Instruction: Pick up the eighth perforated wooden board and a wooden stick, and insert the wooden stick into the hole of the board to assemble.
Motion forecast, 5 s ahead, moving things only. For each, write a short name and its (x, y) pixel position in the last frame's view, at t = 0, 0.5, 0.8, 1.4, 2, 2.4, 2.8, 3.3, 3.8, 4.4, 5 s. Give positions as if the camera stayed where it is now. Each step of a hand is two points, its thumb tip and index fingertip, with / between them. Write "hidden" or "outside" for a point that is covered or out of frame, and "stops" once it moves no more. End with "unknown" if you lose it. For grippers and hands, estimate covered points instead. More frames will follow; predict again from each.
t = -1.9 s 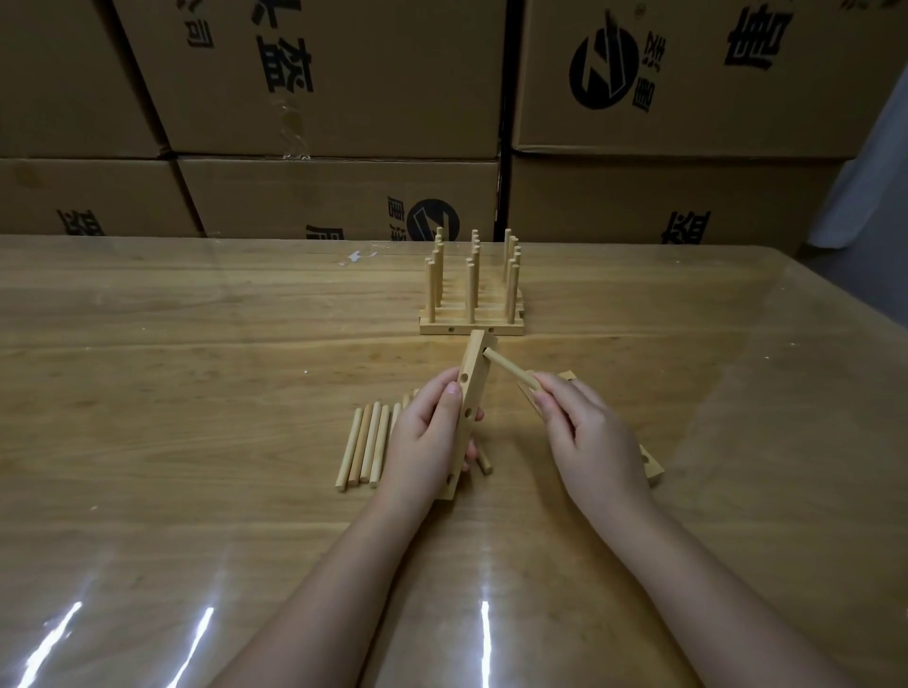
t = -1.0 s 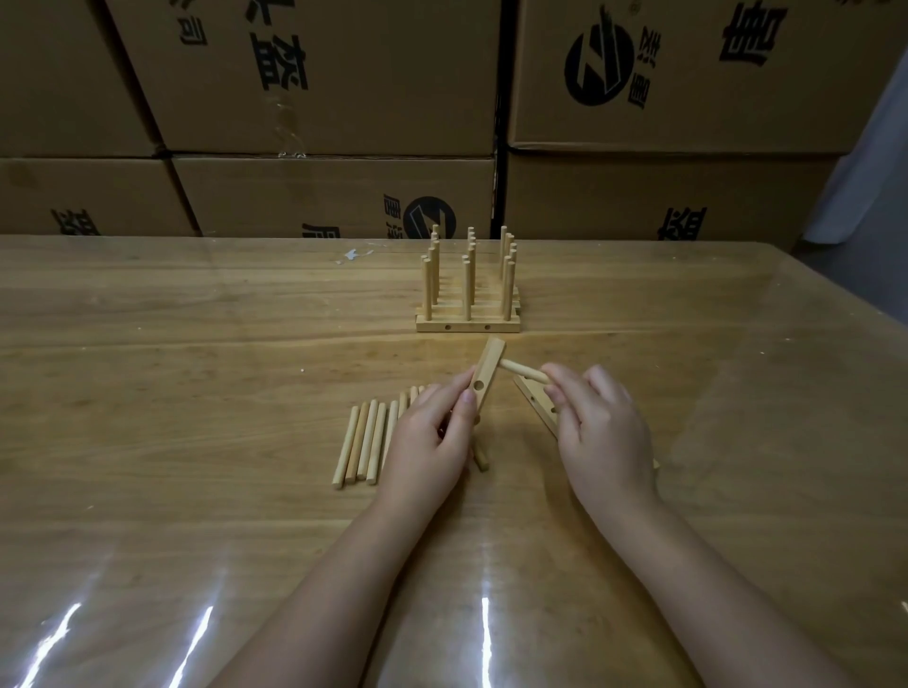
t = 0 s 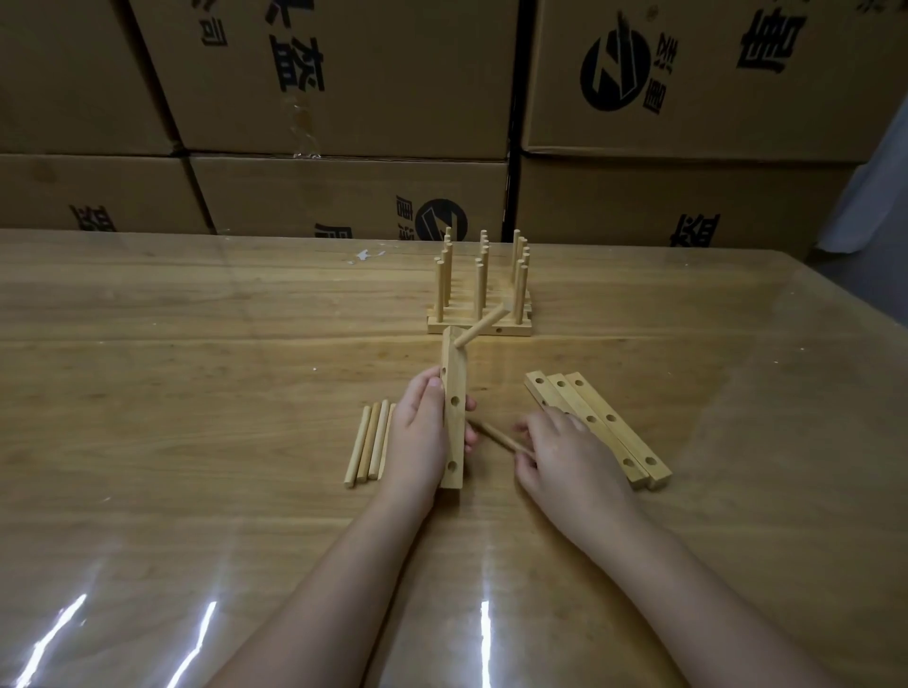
perforated wooden board: (454, 406) (451, 405) (450, 406) (453, 410) (452, 410) (440, 401) (424, 397) (431, 399) (429, 394) (412, 398) (419, 401)
wooden stick: (481, 326) (475, 324) (489, 328) (508, 343) (513, 349) (472, 322) (427, 311) (441, 313) (461, 312) (430, 315) (453, 322)
wooden stick: (502, 438) (502, 400) (496, 406) (503, 411) (502, 415) (482, 389) (444, 370) (454, 373) (474, 373) (453, 371) (470, 385)
wooden stick: hidden hidden hidden hidden hidden hidden (455, 414) (497, 421) (511, 420) (470, 447) (476, 452)
left hand: (435, 376)/(457, 365) (429, 377)/(452, 364) (433, 376)/(453, 364) (441, 377)/(454, 361) (446, 380)/(462, 374) (417, 370)/(437, 361) (397, 373)/(417, 359) (406, 374)/(427, 360) (405, 367)/(435, 369) (390, 358)/(423, 369) (398, 362)/(434, 381)
right hand: (512, 436)/(507, 412) (536, 398)/(518, 411) (529, 404)/(514, 401) (524, 404)/(515, 402) (528, 414)/(520, 413) (539, 402)/(551, 349) (459, 485)/(444, 435) (481, 461)/(484, 433) (520, 421)/(512, 417) (486, 449)/(470, 433) (487, 457)/(480, 444)

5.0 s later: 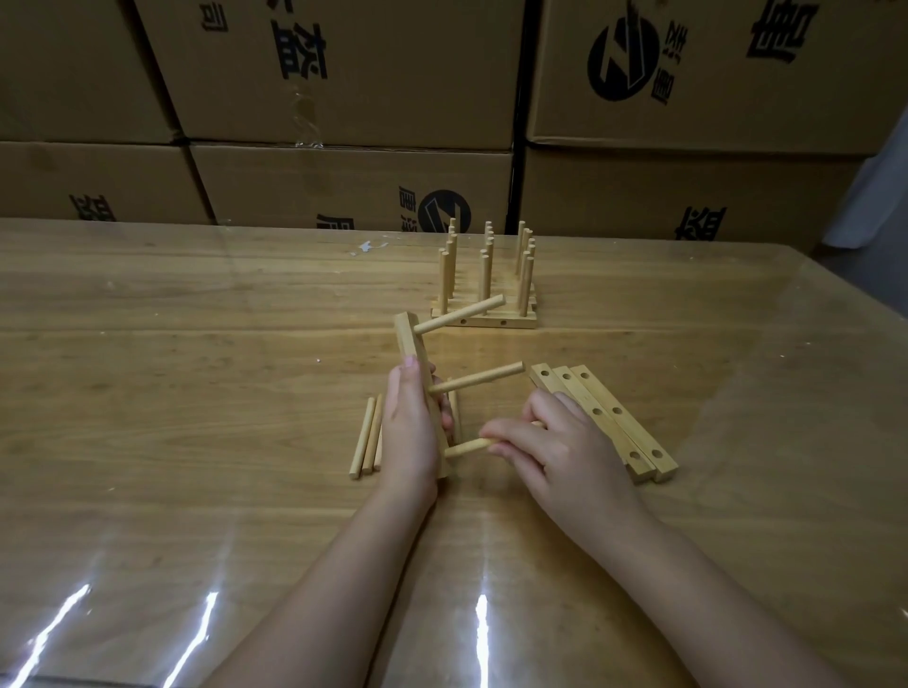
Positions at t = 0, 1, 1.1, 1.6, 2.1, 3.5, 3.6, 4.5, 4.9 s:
perforated wooden board: (424, 393) (432, 392) (433, 392) (435, 396) (450, 401) (488, 388) (483, 390) (520, 402) (519, 401)
wooden stick: (460, 314) (478, 323) (479, 324) (483, 328) (505, 338) (432, 318) (428, 320) (460, 331) (457, 330)
wooden stick: (477, 377) (488, 386) (488, 387) (490, 393) (505, 405) (493, 331) (489, 333) (526, 343) (523, 341)
wooden stick: (482, 444) (485, 450) (484, 453) (484, 457) (489, 467) (552, 333) (548, 337) (591, 347) (592, 342)
left hand: (404, 354)/(439, 373) (415, 353)/(447, 375) (417, 354)/(450, 373) (418, 359)/(453, 378) (435, 363)/(465, 384) (422, 346)/(435, 344) (422, 347)/(433, 348) (463, 365)/(472, 371) (461, 364)/(471, 367)
right hand: (493, 450)/(486, 436) (493, 456)/(495, 450) (492, 450)/(496, 457) (493, 446)/(483, 463) (488, 449)/(477, 450) (547, 399)/(529, 389) (542, 393)/(527, 390) (585, 364)/(568, 373) (584, 361)/(564, 365)

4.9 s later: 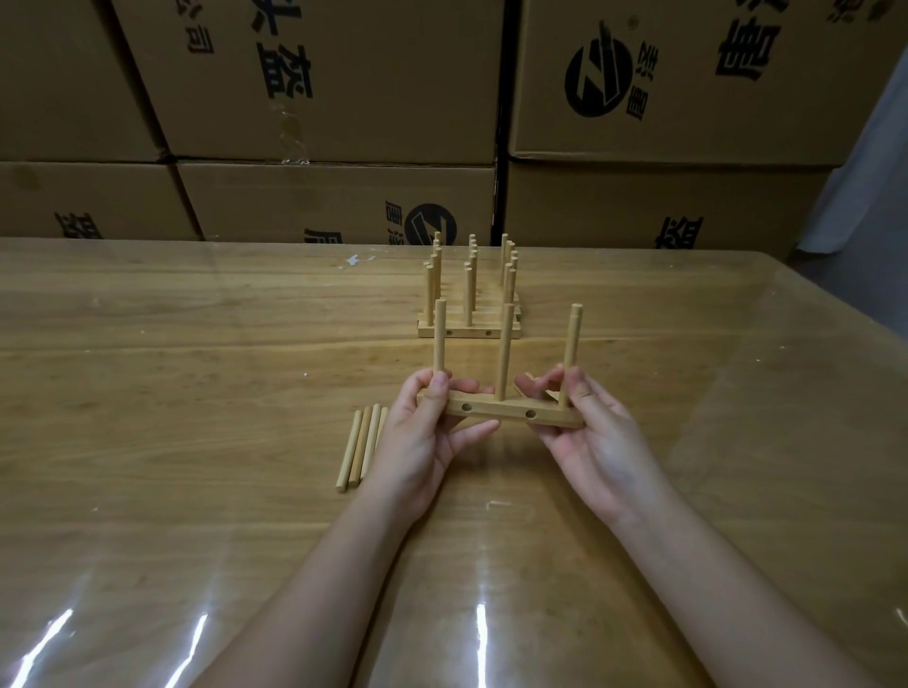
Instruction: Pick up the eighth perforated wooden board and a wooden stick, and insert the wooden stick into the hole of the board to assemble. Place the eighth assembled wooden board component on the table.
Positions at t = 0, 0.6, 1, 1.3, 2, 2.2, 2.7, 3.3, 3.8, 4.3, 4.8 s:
perforated wooden board: (501, 410) (491, 412) (491, 413) (492, 412) (527, 397) (527, 401) (465, 336) (468, 343) (468, 340) (472, 334) (472, 334)
wooden stick: (440, 342) (432, 344) (431, 344) (431, 346) (467, 339) (468, 341) (422, 285) (426, 312) (426, 305) stops
wooden stick: (504, 352) (496, 354) (496, 355) (495, 354) (526, 340) (530, 343) (470, 291) (469, 312) (467, 306) (469, 302) (474, 298)
wooden stick: (570, 352) (561, 357) (562, 356) (560, 356) (587, 338) (589, 341) (516, 294) (512, 311) (510, 306) (511, 300) (516, 297)
left hand: (444, 375)/(455, 378) (432, 372)/(446, 379) (430, 371)/(451, 382) (429, 369)/(452, 380) (473, 401)/(466, 381) (470, 405)/(463, 381) (415, 335)/(410, 319) (430, 343)/(419, 329) (456, 338)/(411, 340) (453, 331)/(409, 329) (461, 353)/(472, 343)
right hand: (563, 370)/(544, 374) (551, 378)/(533, 388) (553, 378)/(531, 394) (553, 377)/(532, 389) (593, 359)/(567, 355) (605, 353)/(581, 353) (580, 368)/(563, 373) (564, 379)/(551, 390) (555, 386)/(544, 399) (567, 380)/(551, 387) (566, 405)/(590, 376)

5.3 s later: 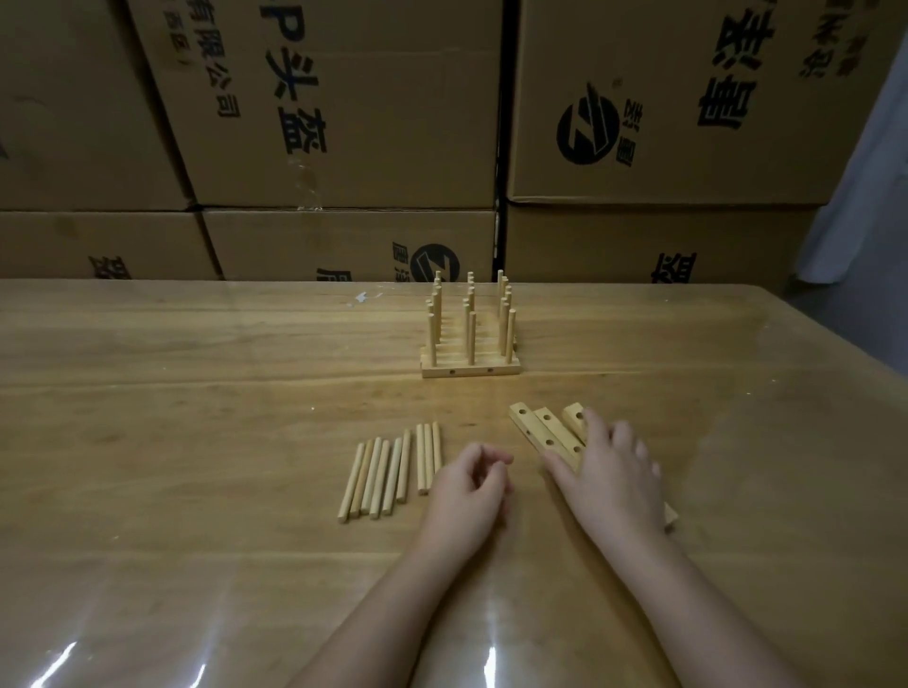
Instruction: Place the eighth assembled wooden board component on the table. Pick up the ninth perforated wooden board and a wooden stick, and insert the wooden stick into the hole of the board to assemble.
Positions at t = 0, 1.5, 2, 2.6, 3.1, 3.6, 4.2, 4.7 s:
perforated wooden board: (607, 457) (450, 424) (454, 422) (458, 420) (477, 426) (488, 429) (492, 433) (477, 436)
wooden stick: (437, 452) hidden hidden (506, 469) (534, 394) (542, 392) (552, 402) (530, 373)
left hand: (500, 461)/(513, 460) (438, 403)/(485, 435) unknown
right hand: (547, 441)/(589, 400) (462, 499)/(434, 459) (453, 511)/(438, 463) (499, 465)/(500, 445) (553, 415)/(543, 404) (565, 405)/(556, 389) (570, 405)/(561, 394) (587, 398)/(615, 358)

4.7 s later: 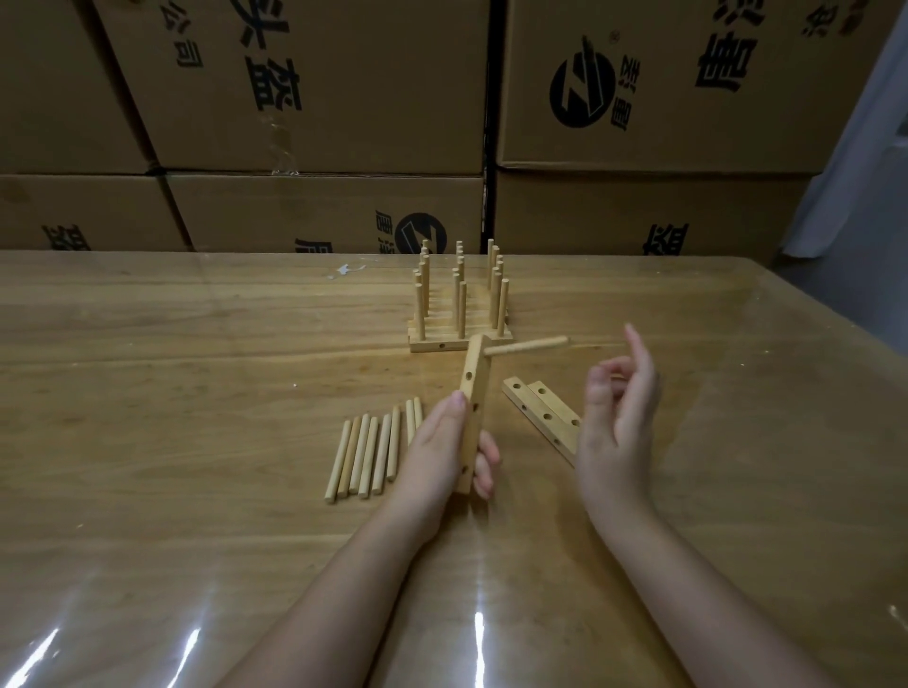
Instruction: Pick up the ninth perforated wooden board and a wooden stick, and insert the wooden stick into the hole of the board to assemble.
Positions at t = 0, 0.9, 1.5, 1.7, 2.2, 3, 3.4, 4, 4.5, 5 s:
perforated wooden board: (471, 411) (431, 395) (411, 390) (415, 392) (433, 399) (459, 412) (462, 417) (460, 411) (412, 391) (362, 390)
wooden stick: (526, 345) (422, 310) (400, 305) (407, 307) (447, 314) (495, 337) (498, 342) (504, 340) (404, 304) (325, 314)
wooden stick: (418, 420) (450, 420) (471, 421) (501, 418) (508, 381) (505, 398) (507, 402) (503, 402) (419, 351) (350, 350)
wooden stick: (410, 428) (410, 428) (410, 428) (410, 428) (410, 428) (410, 428) (410, 428) (410, 428) (420, 429) (431, 429)
left hand: (461, 392)/(489, 411) (422, 381)/(464, 380) (400, 375)/(442, 372) (407, 377)/(448, 373) (419, 378)/(458, 401) (443, 388)/(478, 436) (447, 393)/(474, 446) (446, 390)/(477, 441) (394, 372)/(437, 385) (346, 376)/(383, 375)
right hand: (591, 369)/(620, 326) (451, 485)/(437, 442) (441, 492)/(433, 464) (468, 465)/(471, 449) (533, 405)/(522, 397) (549, 405)/(516, 383) (542, 407)/(514, 388) (535, 409)/(513, 375) (446, 486)/(435, 428) (425, 498)/(417, 455)

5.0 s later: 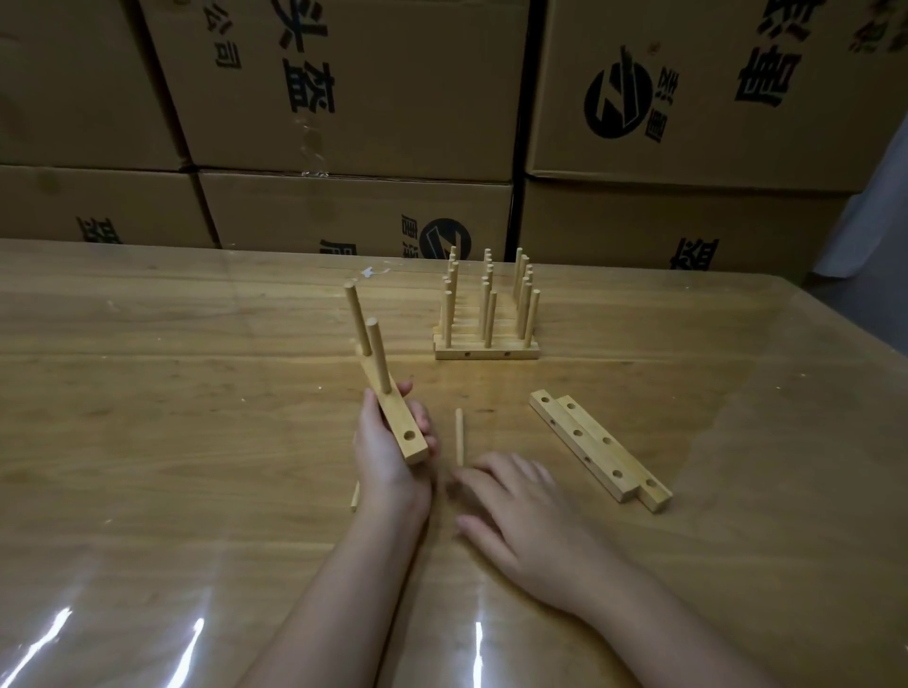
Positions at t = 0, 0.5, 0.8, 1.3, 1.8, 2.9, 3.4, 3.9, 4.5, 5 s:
perforated wooden board: (390, 397) (436, 400) (442, 403) (445, 403) (427, 400) (443, 403) (457, 393) (512, 391) (510, 402) (532, 407)
wooden stick: (357, 319) (425, 315) (435, 317) (443, 315) (428, 311) (465, 317) (434, 309) (462, 329) (446, 347) (462, 371)
wooden stick: (379, 356) (435, 360) (445, 362) (451, 363) (445, 362) (489, 376) (484, 344) (523, 337) (511, 347) (525, 357)
wooden stick: (460, 441) (499, 459) (501, 460) (505, 472) (485, 446) (511, 436) (534, 379) (578, 348) (567, 345) (577, 344)
left hand: (375, 382)/(412, 383) (421, 381)/(461, 393) (427, 382)/(467, 397) (431, 384)/(472, 398) (409, 381)/(451, 391) (428, 388)/(460, 398) (455, 381)/(472, 384) (460, 383)/(467, 374) (449, 383)/(457, 380) (482, 424)/(461, 398)
right hand: (454, 512)/(444, 466) (495, 467)/(504, 445) (506, 466)/(490, 454) (506, 463)/(510, 452) (510, 441)/(494, 437) (505, 450)/(521, 378) (505, 441)/(513, 423) (586, 397)/(578, 393) (585, 395)/(580, 385) (605, 388)/(600, 372)

